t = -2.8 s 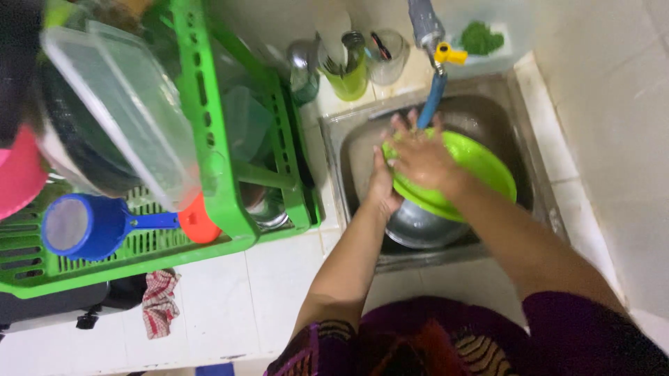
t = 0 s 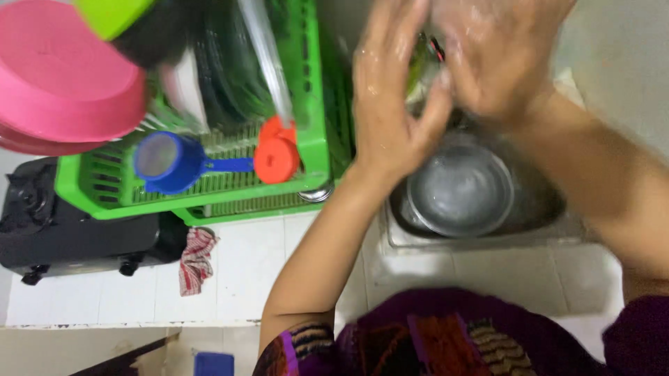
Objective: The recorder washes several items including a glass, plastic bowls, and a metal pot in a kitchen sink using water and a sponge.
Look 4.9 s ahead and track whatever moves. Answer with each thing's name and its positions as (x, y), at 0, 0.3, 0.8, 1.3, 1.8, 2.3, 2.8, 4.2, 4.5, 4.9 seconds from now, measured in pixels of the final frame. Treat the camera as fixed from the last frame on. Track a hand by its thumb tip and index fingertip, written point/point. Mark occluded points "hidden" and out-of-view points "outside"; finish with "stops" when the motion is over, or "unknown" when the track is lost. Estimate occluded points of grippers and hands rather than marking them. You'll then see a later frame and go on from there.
stainless steel bowl: (460, 188) (462, 180) (468, 189) (467, 182) (466, 178) (481, 173) (461, 171) (468, 151) (473, 152) (462, 149)
left hand: (444, 71)/(413, 20) (424, 194)/(400, 173) (417, 199)/(415, 196) (418, 192)/(417, 187) (427, 162)/(424, 160) (466, 141)/(461, 135) (493, 155)/(486, 142) (414, 130)/(423, 143) (418, 124)/(430, 141) (412, 142)/(426, 145)
right hand: (455, 73)/(441, 60) (477, 206)/(469, 197) (439, 185)/(441, 164) (453, 239)/(446, 222) (466, 207)/(463, 194) (511, 166)/(501, 169) (506, 165)/(496, 164) (463, 122)/(464, 117) (459, 125)/(460, 118) (445, 195)/(441, 179)

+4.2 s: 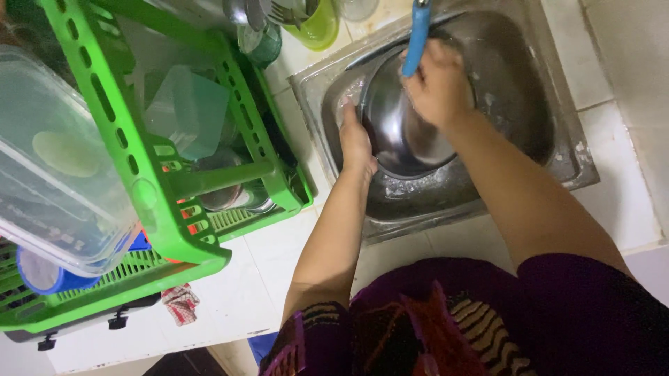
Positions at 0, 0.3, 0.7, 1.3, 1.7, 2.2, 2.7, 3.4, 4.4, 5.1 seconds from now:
stainless steel bowl: (416, 113) (420, 118) (413, 102) (416, 117) (413, 116) (411, 107) (420, 110) (458, 113) (420, 112) (444, 134)
left hand: (344, 100)/(367, 103) (344, 94)/(374, 98) (354, 105)/(374, 100) (349, 117)/(366, 126) (353, 113)/(367, 119) (348, 107)/(364, 113) (351, 122)/(375, 123) (392, 84)/(402, 92) (356, 119)/(378, 119) (386, 146)/(391, 128)
right hand: (404, 70)/(406, 59) (396, 80)/(397, 68) (407, 164)/(397, 146) (372, 103)/(383, 79) (377, 96)/(383, 93) (367, 140)/(358, 116) (486, 78)/(492, 61) (417, 149)/(409, 122) (388, 165)/(394, 173) (392, 130)/(364, 112)

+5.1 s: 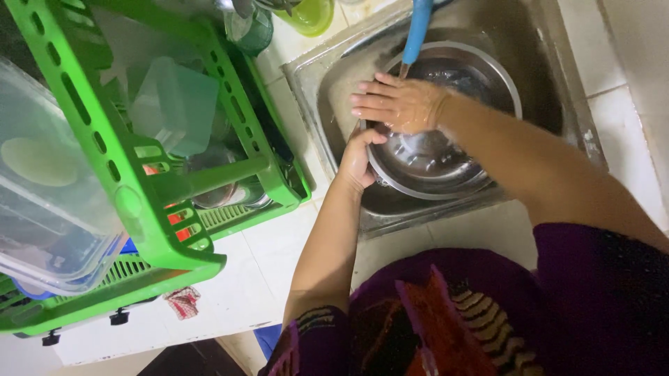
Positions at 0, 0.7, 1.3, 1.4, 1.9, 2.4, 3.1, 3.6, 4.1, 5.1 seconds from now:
stainless steel bowl: (441, 120) (442, 92) (417, 132) (421, 120) (412, 92) (439, 96) (415, 112) (411, 95) (422, 103) (420, 100)
left hand: (381, 134)/(386, 115) (379, 111)/(388, 107) (364, 71)/(375, 75) (370, 64)/(374, 78) (456, 112)/(456, 78) (396, 116)/(367, 91) (357, 100)/(370, 101) (345, 88)/(358, 89) (349, 106)/(359, 103) (368, 108)/(367, 83)
right hand: (387, 117)/(358, 98) (393, 126)/(388, 122) (442, 144)/(435, 126) (450, 118)/(444, 107) (467, 77)/(454, 70) (512, 96)/(486, 88) (385, 94)/(383, 85) (375, 134)/(368, 120) (495, 75)/(500, 61) (443, 146)/(439, 132)

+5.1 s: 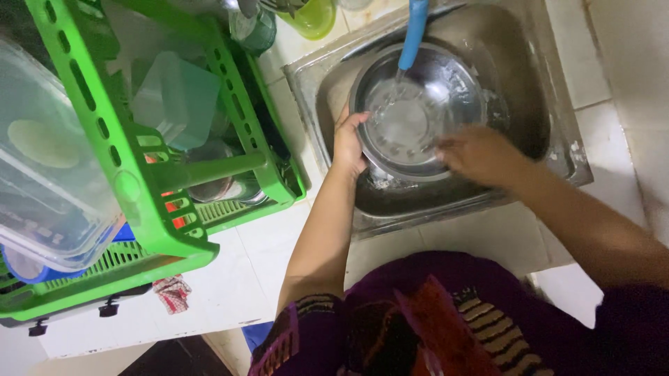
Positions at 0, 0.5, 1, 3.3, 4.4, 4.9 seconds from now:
stainless steel bowl: (416, 111) (432, 121) (424, 144) hidden outside outside
left hand: (366, 116)/(366, 93) (363, 118)/(370, 109) (358, 129)/(376, 133) outside (306, 248)/(304, 231) (357, 185)/(350, 171)
right hand: (437, 157)/(434, 143) (376, 102)/(375, 100) (445, 202)/(437, 177) unknown

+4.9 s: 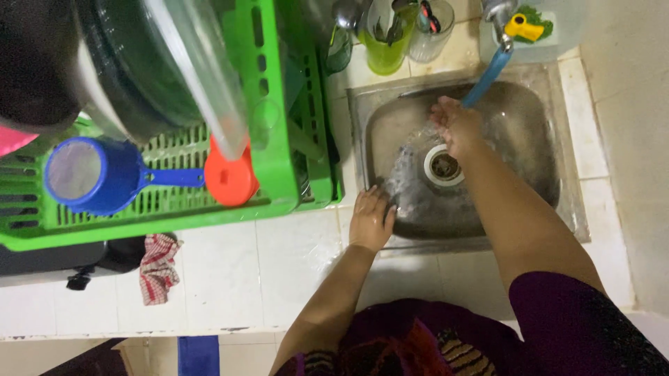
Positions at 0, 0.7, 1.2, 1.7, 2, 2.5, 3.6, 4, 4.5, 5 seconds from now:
clear drinking glass: (431, 32) (435, 44) (451, 124) (429, 191) (436, 187) (430, 203) (419, 205) (419, 205) (419, 205) hidden
knife with light blue handle: (421, 21) (425, 40) (437, 95) (449, 147) (451, 153) (433, 153) (424, 148) (442, 138) (424, 124) (437, 152)
black and red scissors: (430, 18) (445, 33) (443, 103) (442, 166) (438, 172) (439, 172) (446, 158) stops
left hand: (393, 209)/(387, 195) (390, 211)/(385, 204) (390, 218)/(384, 215) (428, 211)/(412, 164) (441, 213)/(431, 162) (442, 219)/(426, 179) (423, 133)/(430, 136) (441, 135)/(443, 132) (418, 129)/(424, 126) (435, 136)/(440, 143)
right hand: (450, 98)/(444, 99) (439, 66)/(446, 50) (456, 139)/(458, 128) (434, 193)/(438, 183) (445, 186)/(443, 185) (428, 149)/(430, 148) (439, 177)/(433, 154) (438, 158)/(435, 155) (429, 134)/(431, 112) (452, 174)/(449, 153)

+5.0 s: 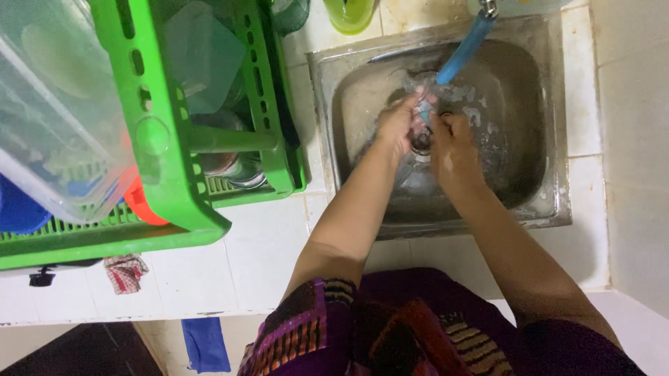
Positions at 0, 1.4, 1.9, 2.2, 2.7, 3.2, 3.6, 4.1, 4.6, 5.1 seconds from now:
knife with light blue handle: (423, 109) (112, 182) (122, 192) stops
black and red scissors: (435, 115) (435, 115) (435, 115) (420, 112) (426, 90) (407, 90) (411, 82) (419, 89) (415, 76) (432, 93)
left hand: (422, 89)/(428, 97) (347, 106)/(349, 100) (390, 128)/(392, 126) (391, 127)/(394, 122) (393, 114)/(396, 112) (408, 73)/(411, 67) (413, 73)/(416, 66) (419, 76)/(425, 72) (416, 65)/(422, 64) (427, 76)/(437, 83)
right hand: (437, 139)/(434, 114) (143, 207)/(97, 199) (188, 240)/(162, 229) (414, 115)/(413, 101) (425, 102)/(432, 92) (419, 89)/(413, 76) (415, 95)/(426, 86) (415, 108)/(434, 85) (417, 90)/(423, 84) (421, 124)/(421, 104)

